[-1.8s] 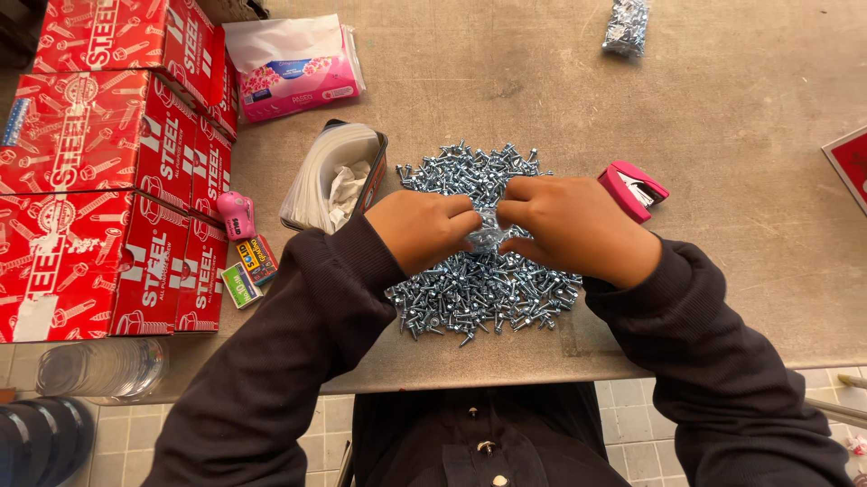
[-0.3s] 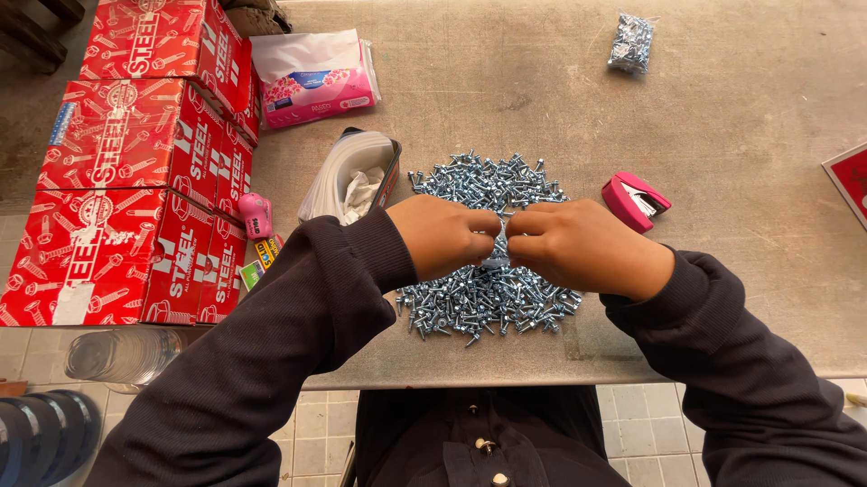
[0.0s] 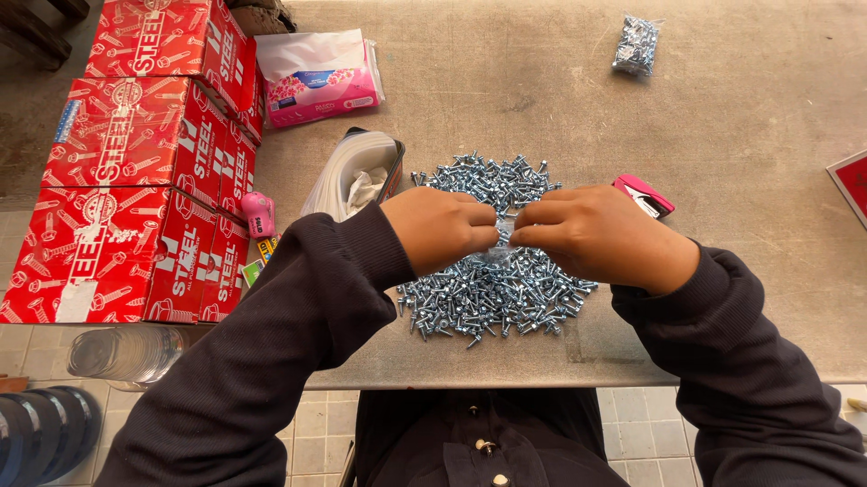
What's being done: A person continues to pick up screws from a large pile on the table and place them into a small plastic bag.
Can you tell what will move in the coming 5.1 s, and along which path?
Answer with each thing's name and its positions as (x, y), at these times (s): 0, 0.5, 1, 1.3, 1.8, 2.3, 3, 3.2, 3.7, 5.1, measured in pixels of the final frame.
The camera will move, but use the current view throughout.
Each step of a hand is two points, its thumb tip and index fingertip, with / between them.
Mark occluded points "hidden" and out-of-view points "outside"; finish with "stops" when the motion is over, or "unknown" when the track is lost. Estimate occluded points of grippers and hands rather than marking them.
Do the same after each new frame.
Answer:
left hand: (486, 244)/(478, 241) (466, 240)/(484, 244) (475, 234)/(493, 232) (472, 238)/(490, 238) (471, 241)/(488, 242) (469, 245)/(490, 242) stops
right hand: (535, 233)/(524, 244) (555, 220)/(542, 209) (527, 245)/(525, 239) (537, 230)/(534, 224) (509, 214)/(496, 203) (532, 257)/(521, 230) (538, 224)/(523, 215) (512, 225)/(505, 215) (513, 221)/(501, 223) (512, 224)/(511, 212)

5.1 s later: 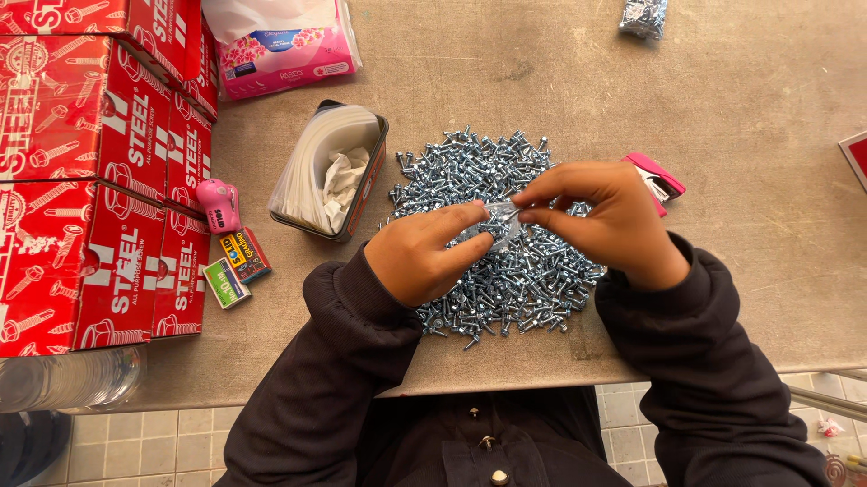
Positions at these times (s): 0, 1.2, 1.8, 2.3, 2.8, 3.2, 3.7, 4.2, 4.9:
right hand: (518, 217)/(518, 203) (540, 224)/(538, 218) (518, 229)/(522, 220) (518, 220)/(511, 213) (523, 242)/(512, 207) (537, 212)/(529, 214) (534, 220)/(527, 208) (538, 205)/(528, 199) (517, 234)/(508, 209)

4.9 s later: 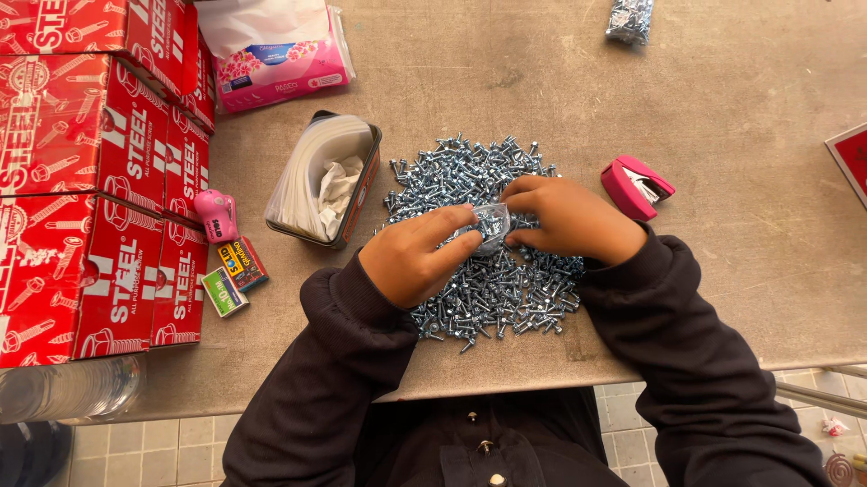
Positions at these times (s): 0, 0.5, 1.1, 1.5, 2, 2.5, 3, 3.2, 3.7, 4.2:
right hand: (510, 237)/(501, 213) (527, 215)/(519, 202) (529, 192)/(521, 181) (513, 224)/(512, 217) (519, 240)/(522, 218) (526, 226)/(530, 221) (516, 224)/(519, 217) (514, 228)/(516, 221) (510, 223)/(502, 213) (507, 243)/(497, 221)

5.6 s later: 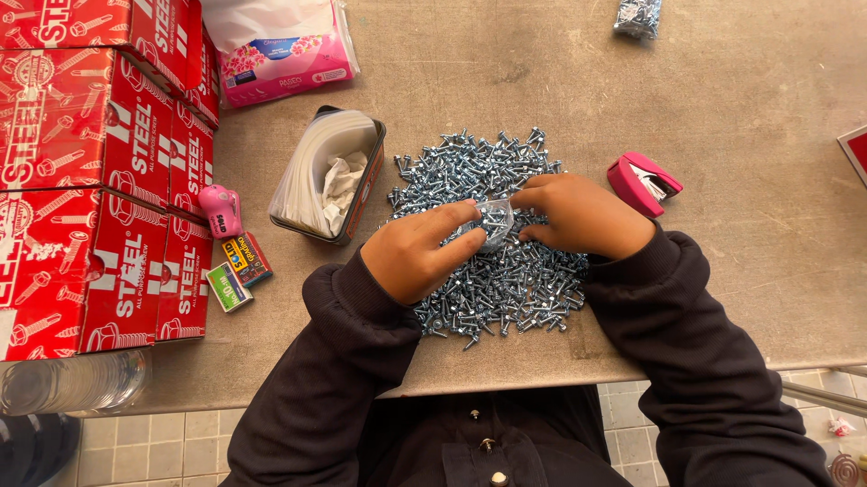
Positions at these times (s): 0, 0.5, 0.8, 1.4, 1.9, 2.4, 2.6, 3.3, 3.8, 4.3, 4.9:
left hand: (462, 237)/(488, 232) (464, 237)/(487, 232) (464, 236)/(485, 234) (466, 237)/(487, 233) (464, 237)/(486, 235) (465, 239)/(488, 235) (467, 237)/(488, 233) (470, 237)/(489, 233) (470, 237)/(489, 233) (475, 229)/(470, 235) (472, 239)/(459, 234)
right hand: (522, 231)/(517, 210) (525, 208)/(518, 196) (528, 198)/(532, 173) (518, 226)/(515, 215) (535, 213)/(533, 211) (531, 186)/(530, 182) (516, 242)/(513, 217) (524, 204)/(526, 197) (492, 218)/(493, 212) (519, 219)/(523, 222) (522, 228)/(524, 224)

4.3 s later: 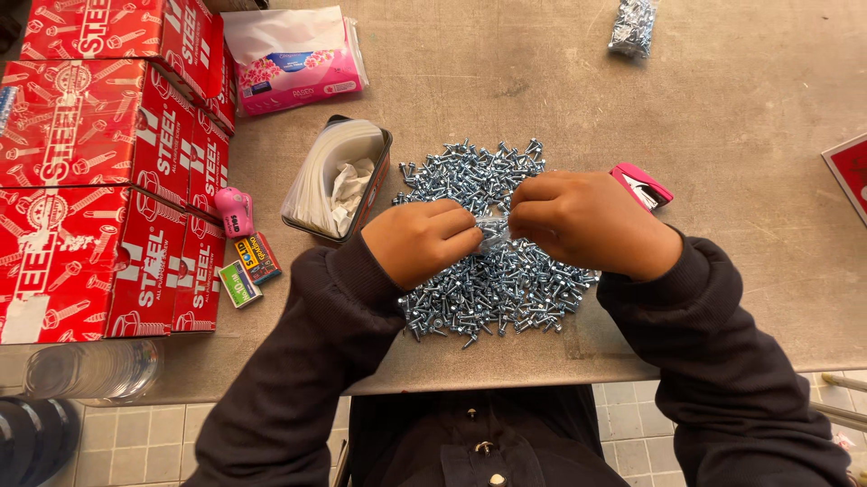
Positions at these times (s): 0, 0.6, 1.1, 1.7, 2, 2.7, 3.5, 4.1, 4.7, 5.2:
small clear plastic bag of screws: (493, 234) (492, 240) (497, 240) (495, 237) (499, 238) (501, 230) (509, 219) (515, 220) stops
left hand: (476, 230)/(471, 237) (474, 241)/(462, 236) (476, 226)/(469, 226) (479, 225)/(486, 231) (490, 238)/(500, 232) (490, 223)/(482, 228) (500, 196)/(501, 190) (501, 193)/(509, 201) (491, 193)/(467, 207) (498, 224)/(497, 222)
right hand: (518, 222)/(522, 224) (521, 231)/(522, 227) (522, 233)/(523, 227) (512, 228)/(506, 210) (511, 223)/(499, 202) (515, 214)/(510, 192) (541, 192)/(519, 190) (544, 199)/(536, 198) (551, 210)/(555, 205) (554, 210)/(557, 209)

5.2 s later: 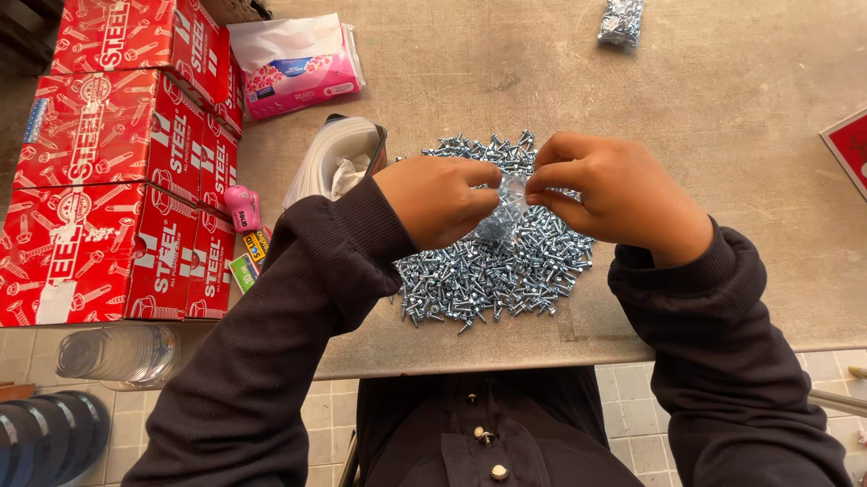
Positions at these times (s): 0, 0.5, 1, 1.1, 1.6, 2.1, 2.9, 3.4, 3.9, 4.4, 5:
left hand: (486, 209)/(485, 208) (492, 208)/(503, 203) (490, 209)/(504, 205) (489, 211)/(498, 201) (489, 209)/(500, 202) (487, 208)/(505, 204) (485, 209)/(499, 205) stops
right hand: (539, 194)/(542, 193) (539, 253)/(530, 236) (541, 232)/(530, 227) (545, 227)/(537, 220) (515, 185)/(496, 176) (531, 254)/(522, 237) (523, 270)/(513, 261) (536, 219)/(534, 206) (517, 178)/(511, 174) (508, 282)/(524, 248) (509, 274)/(492, 259)

